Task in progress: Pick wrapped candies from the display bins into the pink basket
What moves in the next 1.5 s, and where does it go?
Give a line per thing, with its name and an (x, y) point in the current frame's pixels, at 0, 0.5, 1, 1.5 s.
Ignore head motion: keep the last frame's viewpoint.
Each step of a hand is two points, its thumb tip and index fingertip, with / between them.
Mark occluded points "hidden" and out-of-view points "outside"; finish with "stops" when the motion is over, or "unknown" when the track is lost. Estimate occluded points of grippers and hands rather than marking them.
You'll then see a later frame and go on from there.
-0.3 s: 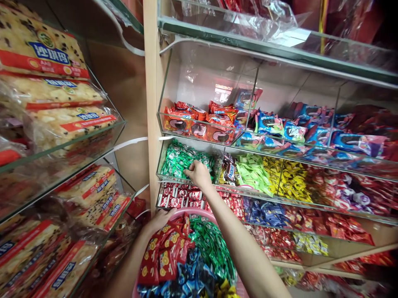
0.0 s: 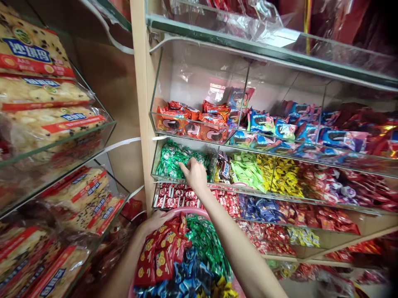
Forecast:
pink basket of candies: (185, 265) (185, 264) (188, 269) (189, 276)
green wrapped candy: hidden (188, 167) (197, 176) (196, 227)
left hand: (174, 213)/(175, 222) (175, 217)/(175, 222) (175, 219)/(175, 222) (177, 221)/(178, 224)
right hand: (181, 164)/(187, 167) (184, 168)/(186, 167) (196, 181)/(195, 177) (201, 231)/(197, 224)

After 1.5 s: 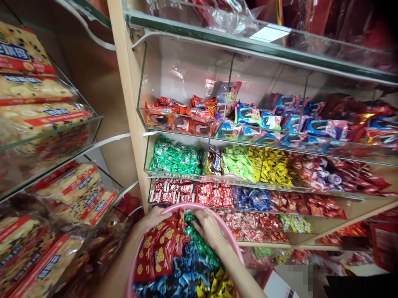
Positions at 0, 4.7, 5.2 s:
pink basket of candies: (184, 263) (201, 276) (199, 280)
left hand: (172, 214)/(173, 217) (192, 210)/(182, 221) unknown
right hand: (194, 222)/(191, 216) (205, 229)/(197, 226) (195, 201)/(192, 202)

